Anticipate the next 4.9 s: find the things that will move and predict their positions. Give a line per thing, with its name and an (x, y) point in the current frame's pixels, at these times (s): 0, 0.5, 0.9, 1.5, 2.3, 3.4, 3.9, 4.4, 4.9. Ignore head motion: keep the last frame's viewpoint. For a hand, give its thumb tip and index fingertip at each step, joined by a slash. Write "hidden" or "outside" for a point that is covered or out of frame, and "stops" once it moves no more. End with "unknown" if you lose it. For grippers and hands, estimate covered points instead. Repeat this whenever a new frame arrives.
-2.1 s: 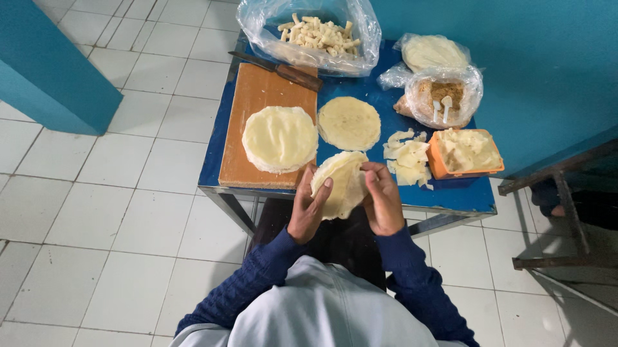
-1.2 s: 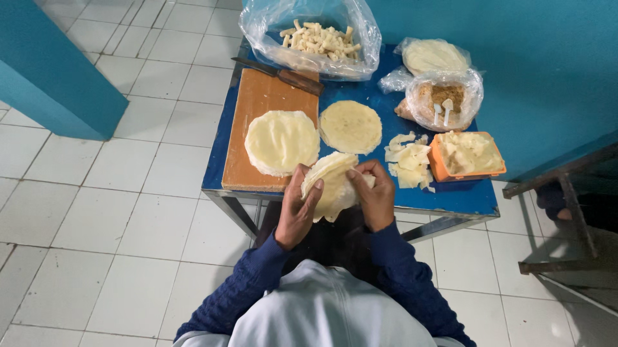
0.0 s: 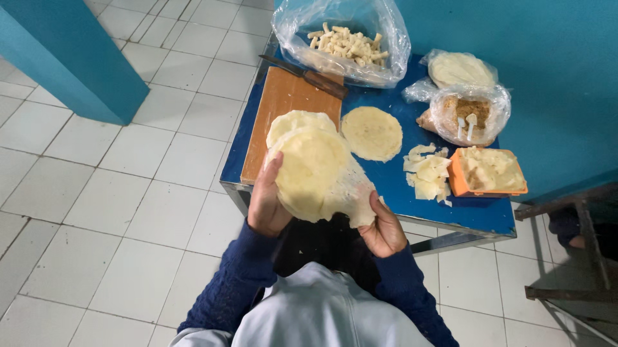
stack of thin round pastry wrappers: (311, 173) (282, 160) (222, 149) (188, 157) (315, 143) (363, 175) (364, 188) stops
torn pastry wrapper piece: (355, 194) (354, 188) (400, 172) (308, 141) hidden (298, 148) stops
left hand: (278, 156)/(292, 135) (247, 145)/(261, 128) (180, 150)/(198, 125) (146, 163)/(157, 135) (278, 129)/(291, 109) (345, 167)/(361, 159) (358, 182)/(355, 170) (358, 181)/(341, 168) (352, 195)/(343, 174)
right hand: (378, 193)/(364, 182) (392, 187)/(377, 180) (416, 164)/(398, 155) (313, 157)/(303, 142) (349, 168)/(350, 157) (364, 189)/(370, 184) (369, 194)/(367, 189) stops

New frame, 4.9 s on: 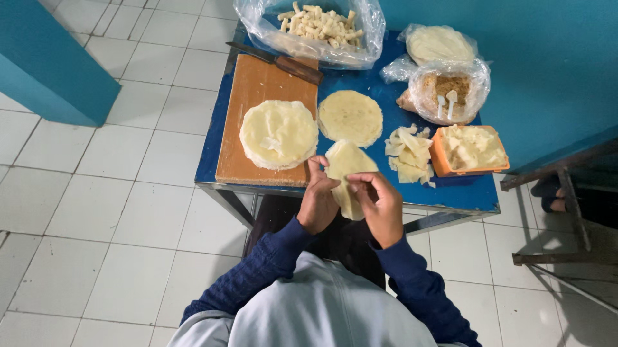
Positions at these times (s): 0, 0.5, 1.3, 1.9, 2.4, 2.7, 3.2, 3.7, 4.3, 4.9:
stack of thin round pastry wrappers: (350, 176) (354, 175) (354, 182) (356, 179) (354, 185) (349, 187) (353, 185) (319, 173) (222, 181) (180, 192)
thin round pastry wrapper: hidden hidden hidden hidden hidden hidden hidden (351, 179) (325, 167) (280, 131)
left hand: (337, 183)/(326, 162) (345, 190)/(334, 156) (351, 181)/(341, 169) (345, 183)/(340, 182) (338, 183)/(331, 167) (359, 177)/(339, 161) (346, 171)/(344, 172) (292, 158)/(292, 138) (172, 187)/(198, 161) (125, 204)/(145, 176)
right hand: (353, 185)/(351, 179) (362, 183)/(362, 182) (365, 182)/(363, 183) (383, 180)/(373, 175) (378, 167)/(381, 166) (365, 177)/(362, 170) (371, 175)/(369, 165) (361, 170)/(349, 155) (362, 152)/(346, 148) (289, 149)/(275, 133)

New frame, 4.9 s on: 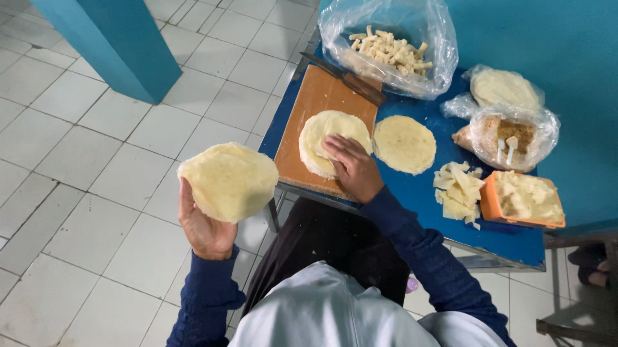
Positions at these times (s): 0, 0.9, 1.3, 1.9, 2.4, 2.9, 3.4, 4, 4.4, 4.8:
stack of thin round pastry wrappers: (229, 180) (344, 167) (355, 184) (341, 193) (307, 190) (270, 198) (235, 186) (267, 185) (376, 174) (384, 181)
thin round pastry wrapper: hidden hidden (377, 185) (363, 197) (357, 203) (359, 204) (341, 113) (333, 142) stops
left hand: (181, 180)/(202, 159) (328, 181)/(325, 151) (334, 179)/(342, 155) (325, 186)/(338, 167) (270, 178)/(287, 160) (228, 186)/(237, 175) (193, 183)/(201, 166) (220, 179)/(241, 158) (352, 159)/(376, 153) (382, 186)/(386, 159)
right hand: (334, 161)/(324, 143) (339, 194)/(350, 181) (396, 185)/(383, 179) (375, 198)/(362, 183) (390, 203)/(380, 193) (405, 193)/(393, 188) (341, 148)/(336, 138) (345, 172)/(337, 150) (374, 189)/(381, 185) (391, 186)/(392, 186)

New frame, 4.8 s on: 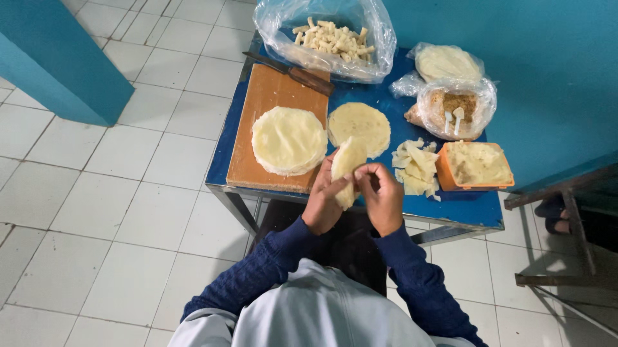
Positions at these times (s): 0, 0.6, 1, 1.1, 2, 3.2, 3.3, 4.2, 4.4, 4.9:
stack of thin round pastry wrappers: (348, 169) (348, 174) (351, 175) (356, 178) (222, 167) (298, 148) (315, 143) (346, 172) (346, 176) (336, 181)
thin round pastry wrapper: hidden hidden (368, 182) (377, 174) (362, 158) (284, 139) stops
left hand: (346, 174)/(346, 147) (351, 174)/(350, 156) (345, 173)/(345, 165) (353, 179)/(353, 172) (189, 173)/(202, 146) (265, 145)/(293, 129) (285, 143)/(311, 127) (334, 179)/(345, 145) (334, 179)/(347, 145) (320, 184)/(339, 149)
right hand: (355, 173)/(356, 173) (368, 177)/(364, 178) (388, 172)/(370, 166) (379, 171)/(367, 161) (387, 149)/(373, 144) (304, 191)/(309, 167) (317, 179)/(320, 168) (373, 157)/(367, 160) (365, 162)/(357, 158) (374, 155)/(369, 154)

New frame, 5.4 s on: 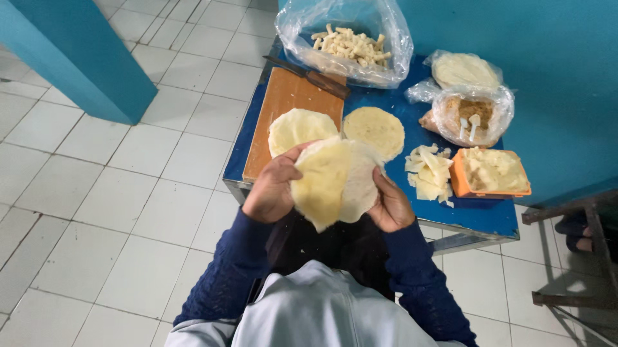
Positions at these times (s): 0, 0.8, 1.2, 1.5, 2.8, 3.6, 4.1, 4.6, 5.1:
stack of thin round pastry wrappers: (322, 181) (210, 166) (211, 163) (215, 161) (365, 170) (365, 159) (369, 143) (367, 172) (367, 172)
thin round pastry wrapper: (360, 182) (308, 130) (308, 140) (308, 140) (303, 140) stops
ragged thin pastry wrapper: hidden hidden hidden hidden hidden (413, 175) (487, 159) (392, 152) (367, 178)
left hand: (299, 177)/(325, 145) (194, 180)/(194, 146) (198, 179)/(198, 146) (207, 178)/(207, 142) (358, 172)/(367, 152) (344, 152)/(357, 134) (351, 141)/(358, 120) (356, 163)/(357, 151) (365, 174)/(368, 165)
right hand: (379, 172)/(364, 161) (317, 145)/(308, 128) (308, 163)/(294, 145) (296, 174)/(289, 148) (390, 172)/(384, 166) (433, 176)/(431, 164) (501, 157)/(501, 143) (423, 153)/(414, 143) (381, 171)/(375, 159)

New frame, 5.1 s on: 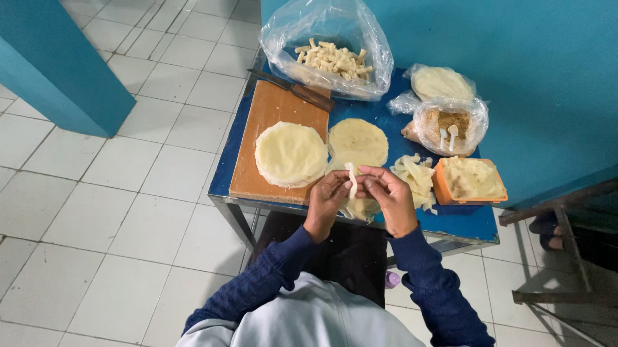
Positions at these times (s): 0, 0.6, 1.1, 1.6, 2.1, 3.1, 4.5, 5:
ragged thin pastry wrapper: (353, 188) (351, 198) (346, 186) (337, 182) (346, 197) (338, 195) (204, 159) (239, 144)
left hand: (351, 184)/(354, 175) (347, 191)/(347, 183) (324, 179)/(327, 181) (321, 171)/(308, 176) (345, 177)/(334, 171) (333, 164)/(328, 168) (189, 140)/(192, 136) (226, 126)/(225, 115)
right hand: (367, 181)/(361, 169) (357, 186)/(357, 180) (371, 185)/(360, 175) (370, 176)/(373, 177) (372, 169)/(373, 168) (362, 177)/(353, 177) (306, 177)/(290, 158) (317, 152)/(307, 138)

